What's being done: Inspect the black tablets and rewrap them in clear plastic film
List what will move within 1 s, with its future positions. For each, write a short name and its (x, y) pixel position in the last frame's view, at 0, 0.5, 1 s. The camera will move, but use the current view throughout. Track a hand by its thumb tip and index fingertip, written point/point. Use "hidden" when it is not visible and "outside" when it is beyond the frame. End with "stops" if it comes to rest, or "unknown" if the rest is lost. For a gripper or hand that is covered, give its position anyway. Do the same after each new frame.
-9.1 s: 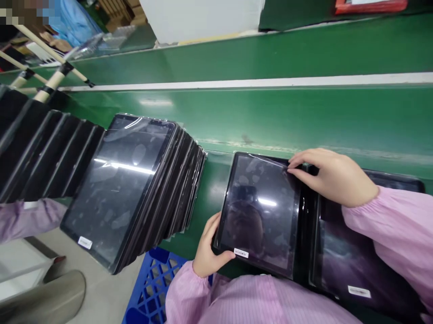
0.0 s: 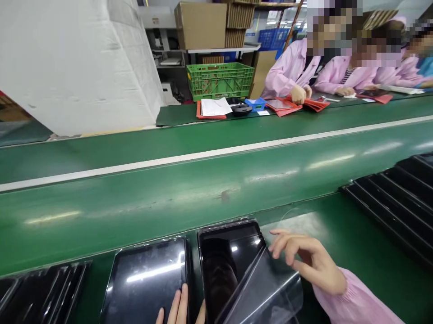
clear plastic film: (264, 288) (245, 302) (242, 311)
right hand: (283, 261)/(289, 269) outside (249, 239)/(245, 220)

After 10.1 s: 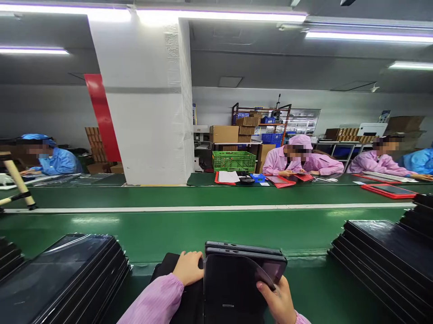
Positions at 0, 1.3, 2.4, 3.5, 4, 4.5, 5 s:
black tablet: (242, 286) (233, 264) (224, 251) (230, 249) (229, 252) stops
black tablet: (245, 254) (239, 265) (229, 251) (235, 250) (234, 252) stops
left hand: (206, 266)/(204, 266) (224, 233)/(231, 234) (218, 202)/(221, 198) (221, 203)/(221, 199) (218, 203)/(220, 201) (221, 202)/(222, 200) (226, 208)/(222, 199)
right hand: (254, 278)/(258, 280) (240, 234)/(236, 218) unknown

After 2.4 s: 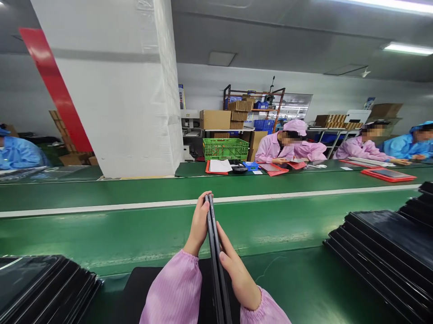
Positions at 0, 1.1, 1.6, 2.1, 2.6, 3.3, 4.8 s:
black tablet: (214, 261) (222, 262) (221, 266) (221, 265) (224, 267) (221, 270) (233, 286)
black tablet: (221, 261) (228, 262) (226, 266) (227, 266) (230, 267) (227, 270) (240, 287)
left hand: (207, 200)/(211, 194) (211, 201)/(210, 196) (207, 201)/(210, 198) (211, 200)/(212, 197) (216, 207)/(212, 196) (216, 223)/(212, 192) unknown

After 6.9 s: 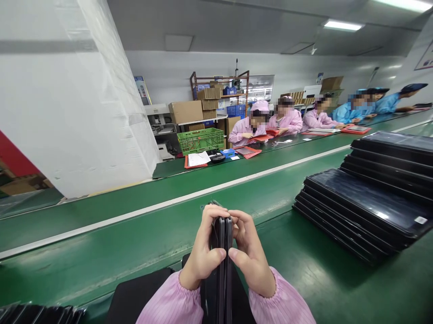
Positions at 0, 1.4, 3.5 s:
black tablet: (221, 270) (225, 274) (218, 297)
black tablet: (229, 270) (233, 274) (227, 295)
left hand: (229, 251)/(229, 218) (234, 250)/(235, 229) (194, 226)/(209, 243)
right hand: (228, 246)/(229, 215) (235, 244)/(234, 224) outside/(217, 244)

